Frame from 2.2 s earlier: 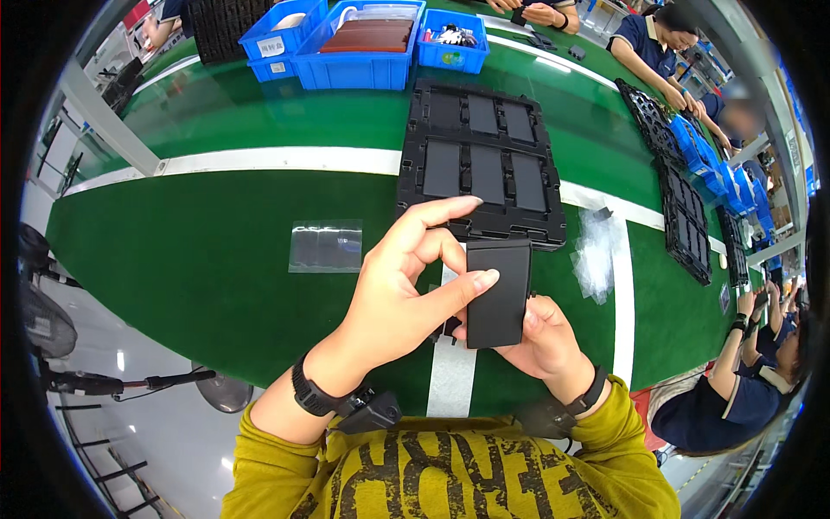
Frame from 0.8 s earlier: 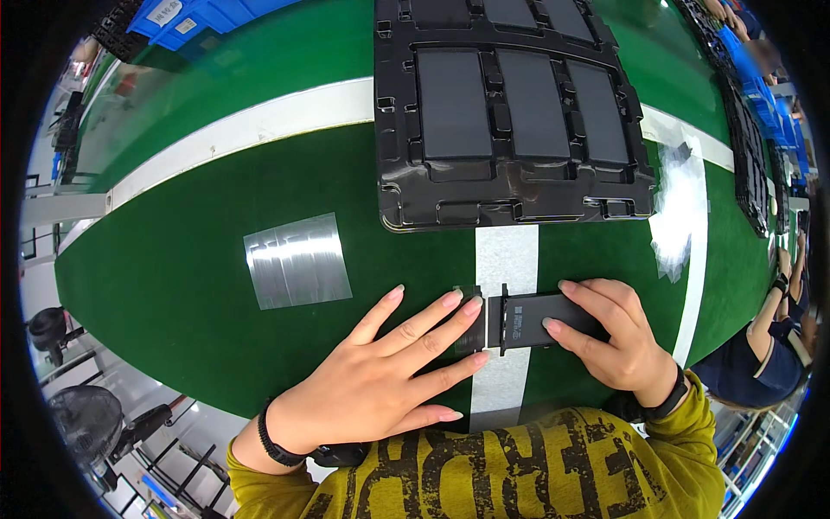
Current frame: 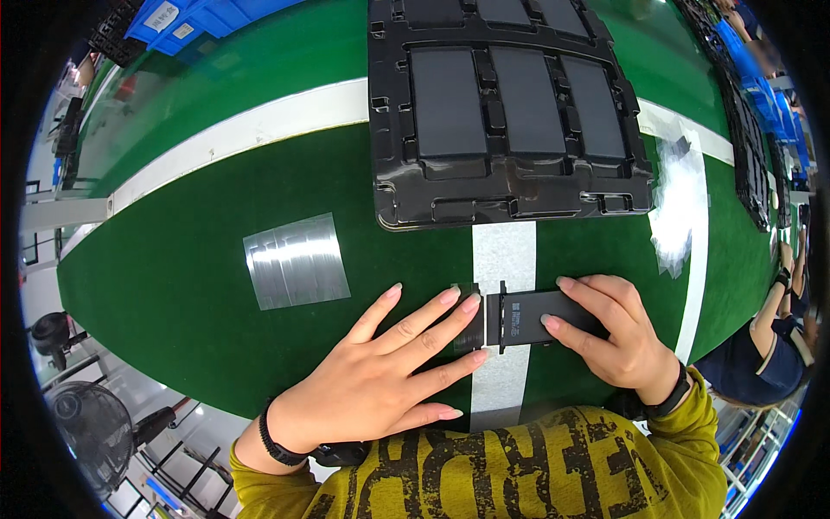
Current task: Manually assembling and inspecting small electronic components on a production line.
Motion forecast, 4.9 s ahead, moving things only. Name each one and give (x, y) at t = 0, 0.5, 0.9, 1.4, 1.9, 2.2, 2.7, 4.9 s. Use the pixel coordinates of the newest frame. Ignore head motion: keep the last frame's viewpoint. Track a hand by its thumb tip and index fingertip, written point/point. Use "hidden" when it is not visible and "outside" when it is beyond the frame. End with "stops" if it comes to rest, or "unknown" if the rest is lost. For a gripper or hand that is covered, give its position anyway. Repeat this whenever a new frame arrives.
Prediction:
flat black phone battery: (546, 317) (546, 317) (546, 313) (553, 303) (585, 357) (548, 337) (528, 358) (522, 435)
black adhesive tape piece: hidden hidden (495, 317) (497, 304) (609, 278) (575, 228) (578, 304) hidden
right hand: (571, 338)/(553, 317) (571, 340)/(554, 316) (572, 340)/(554, 314) (577, 324)/(556, 305) (628, 368)/(559, 363) (540, 375)/(528, 367) (624, 376)/(635, 365) (580, 443)/(605, 320)

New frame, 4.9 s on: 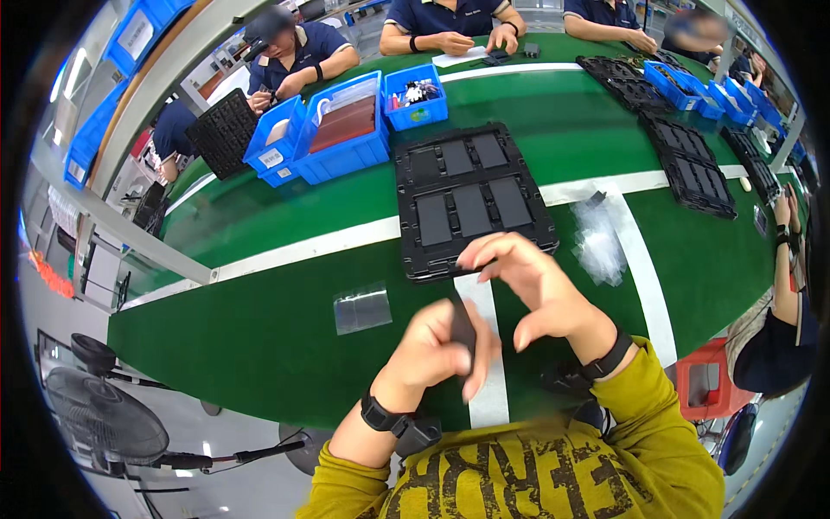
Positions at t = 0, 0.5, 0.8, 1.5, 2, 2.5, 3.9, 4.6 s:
flat black phone battery: (462, 335) (465, 300) (471, 339) (456, 324) (463, 303) (476, 305) (459, 301) (476, 315)
black adhesive tape piece: hidden (445, 252) (453, 314) (435, 300) (457, 287) (482, 293) (446, 276) hidden
left hand: (462, 357)/(475, 344) (420, 318)/(409, 237) (447, 334)/(410, 260) (455, 321)/(470, 288) (481, 321)/(491, 270) (477, 314)/(489, 260) (467, 295)/(483, 259) (462, 308)/(465, 256)
right hand: (502, 345)/(484, 271) (485, 305)/(478, 347) (494, 312)/(474, 364) (472, 325)/(470, 327) (480, 309)/(475, 303) (504, 293)/(511, 286) (486, 300)/(487, 294) (491, 302)/(496, 309)

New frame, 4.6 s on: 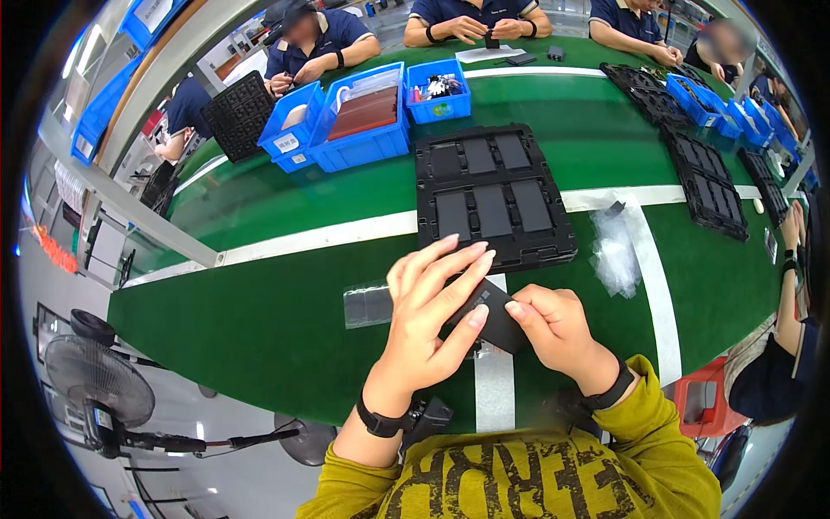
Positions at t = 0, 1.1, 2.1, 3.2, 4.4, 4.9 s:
flat black phone battery: (492, 318) (502, 318) (512, 333) (461, 158) (442, 163) (442, 163)
black adhesive tape piece: hidden hidden hidden (477, 330) (494, 337) (494, 334)
clear backing film strip: hidden hidden hidden (502, 326) (509, 324) (582, 301)
left hand: (478, 311)/(485, 257) (485, 315)/(487, 263) (483, 326)/(488, 246) (498, 346)/(491, 299) (493, 320)/(493, 327) (483, 318)/(479, 325)
right hand: (507, 306)/(511, 313) (511, 301)/(510, 317) (515, 304)/(504, 345) (472, 160)/(474, 163) (514, 325)/(522, 315) (594, 282)/(599, 284)

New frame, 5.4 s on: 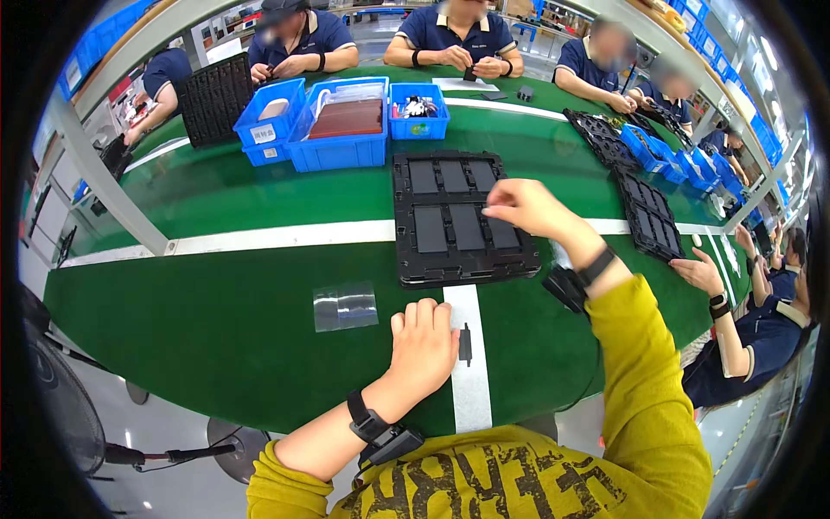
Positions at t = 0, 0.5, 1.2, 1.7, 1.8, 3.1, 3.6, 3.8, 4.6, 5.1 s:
flat black phone battery: (453, 176) (458, 180) (487, 254) (496, 307) (493, 314) (487, 318) (494, 315) (493, 317) (493, 330) (490, 332)
left hand: (453, 334)/(449, 309) (463, 330)/(455, 301) (449, 280)/(442, 261) (486, 310)/(482, 268) (482, 309)/(484, 288) (465, 293)/(493, 298) (453, 282)/(498, 285) (453, 283)/(497, 286) (474, 305)/(503, 294) (478, 307)/(504, 295)
right hand: (488, 214)/(497, 211) (470, 187)/(474, 172) (504, 283)/(494, 263) (503, 315)/(516, 266) (500, 325)/(512, 273) (498, 334)/(504, 286) (500, 327)/(511, 273) (499, 332)/(510, 279) (499, 343)/(509, 280) (500, 341)/(511, 285)

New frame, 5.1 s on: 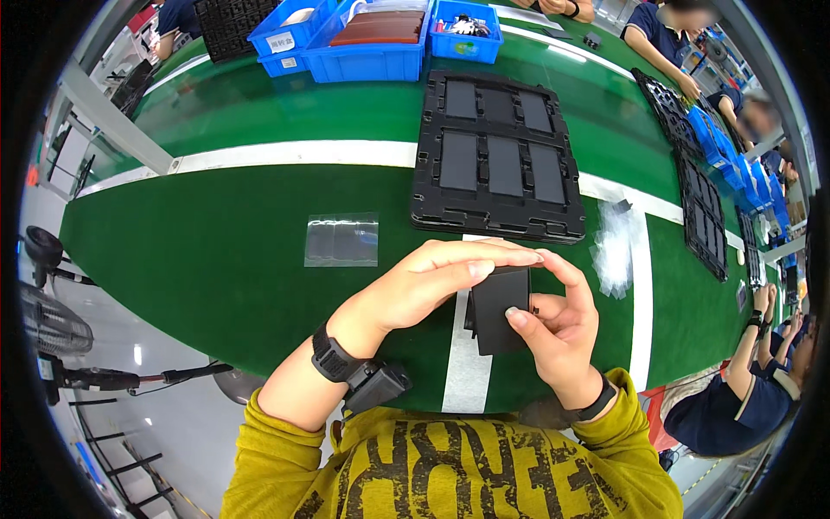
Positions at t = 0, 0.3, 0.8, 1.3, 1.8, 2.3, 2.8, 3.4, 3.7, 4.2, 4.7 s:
flat black phone battery: (501, 309) (512, 295) (512, 296) (524, 321) (510, 334) (510, 331) (510, 332) (510, 332) (510, 329) (521, 327) (634, 301)
black adhesive tape piece: (468, 318) (468, 318) (468, 318) (477, 312) (472, 327) hidden hidden (472, 326) (472, 317) (481, 320) (657, 255)
clear backing film strip: hidden hidden hidden (472, 318) (468, 335) hidden hidden (467, 336) (465, 328) (430, 265) (578, 291)
left hand: (492, 271)/(528, 260) (488, 251)/(520, 203) (497, 290)/(510, 218) (430, 360)/(467, 318) (424, 387)/(463, 345) unknown
right hand: (512, 314)/(539, 247) (523, 296)/(552, 231) (549, 307)/(498, 271) (536, 345)/(527, 313) (530, 356)/(511, 333) (532, 352)/(513, 329) unknown

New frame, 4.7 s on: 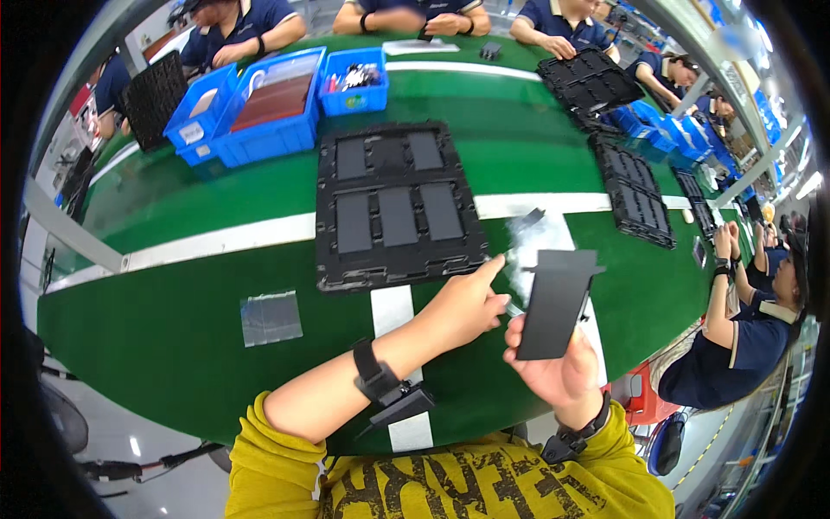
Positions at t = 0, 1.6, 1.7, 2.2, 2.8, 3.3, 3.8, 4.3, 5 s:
flat black phone battery: (554, 311) (430, 245) (359, 234) (368, 261) (344, 267) (352, 256) (345, 305) (358, 306) (388, 294)
black adhesive tape piece: (567, 261) (440, 175) (335, 153) (279, 210) (267, 232) (302, 197) (360, 235) (378, 251) (412, 270)
left hand: (507, 302)/(504, 267) (464, 253)/(462, 207) (343, 203)/(387, 174) (280, 351)/(132, 92) (318, 250)/(234, 104) (349, 268)/(372, 138) (378, 294)/(409, 292) (393, 303)/(416, 296) (409, 283)/(424, 247)
right hand: (585, 330)/(526, 308) (480, 233)/(486, 183) (449, 236)/(461, 211) (387, 220)/(389, 295) (372, 279)/(363, 258) (387, 266)/(380, 245) (460, 276)/(469, 261) (467, 288)/(491, 286) (464, 275)/(497, 279)

